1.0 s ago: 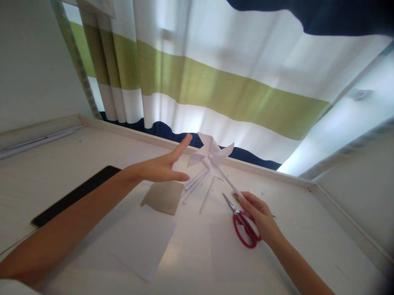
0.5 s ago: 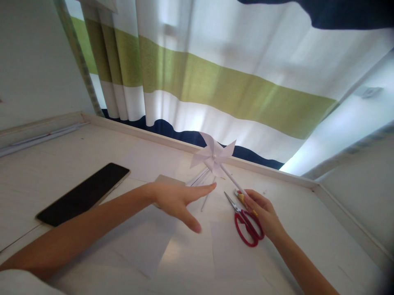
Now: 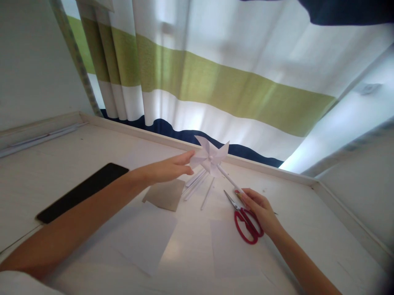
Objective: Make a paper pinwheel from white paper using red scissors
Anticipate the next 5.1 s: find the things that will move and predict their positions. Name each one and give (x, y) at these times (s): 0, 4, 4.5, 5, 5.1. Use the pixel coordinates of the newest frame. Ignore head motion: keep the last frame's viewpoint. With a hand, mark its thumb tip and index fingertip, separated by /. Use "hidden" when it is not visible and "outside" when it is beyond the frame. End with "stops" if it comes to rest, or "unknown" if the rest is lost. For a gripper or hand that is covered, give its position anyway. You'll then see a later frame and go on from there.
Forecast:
small white paper square: (234, 249) hidden (227, 239) (224, 196) (226, 198)

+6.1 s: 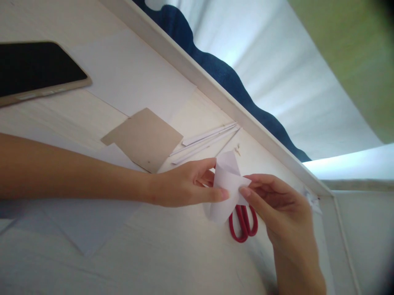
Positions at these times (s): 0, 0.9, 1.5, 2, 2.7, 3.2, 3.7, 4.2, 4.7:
small white paper square: (228, 185) (227, 184) (226, 187) (224, 189) (225, 190) (227, 190) (227, 188) (234, 186) (220, 172)
left hand: (233, 197)/(237, 188) (231, 190)/(232, 178) (234, 189)/(229, 182) (235, 186)/(221, 183) (235, 181)/(228, 179) (235, 182)/(222, 184) (235, 179)/(224, 187) (237, 180)/(232, 174) (236, 205)/(235, 187)
right hand: (242, 191)/(247, 178) (238, 188)/(238, 188) (242, 190)/(236, 189) (242, 190)/(240, 186) (243, 185)/(240, 186) (245, 185)/(241, 185) (247, 182)/(243, 184) (253, 178)/(250, 181) (241, 180)/(239, 182)

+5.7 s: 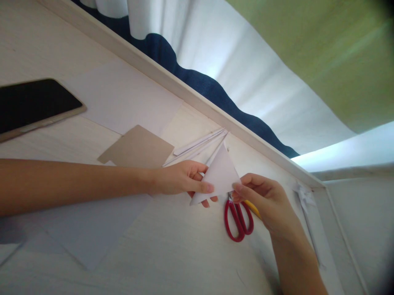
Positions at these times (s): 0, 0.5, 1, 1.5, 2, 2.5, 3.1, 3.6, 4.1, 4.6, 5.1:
small white paper square: (219, 176) (220, 181) (226, 181) (227, 181) (227, 182) stops
left hand: (217, 192)/(221, 186) (217, 197)/(222, 190) (214, 213)/(216, 204) (215, 206)/(214, 204) (214, 209)/(214, 206) (213, 211)/(214, 205) (215, 202)/(214, 205) (214, 204)/(208, 206) (212, 209)/(210, 205) (213, 210)/(208, 206) (214, 212)/(207, 205)
right hand: (233, 186)/(237, 190) (230, 185)/(228, 186) (234, 182)/(236, 188) (234, 182)/(234, 185) (234, 183)/(235, 187) (234, 183)/(234, 186) (235, 184)/(236, 187) (239, 184)/(238, 184) (239, 185)/(239, 188) (239, 186)/(238, 189) (238, 185)/(242, 193)

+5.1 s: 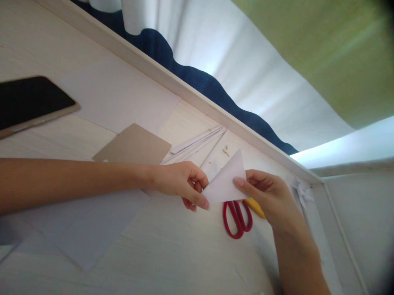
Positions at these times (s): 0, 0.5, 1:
small white paper square: (227, 183) (226, 185) (211, 206)
left hand: (212, 211)/(205, 203) (212, 219)/(201, 207) (228, 174)/(217, 179)
right hand: (237, 183)/(241, 191) (233, 185)/(230, 187) (218, 207)/(221, 210)

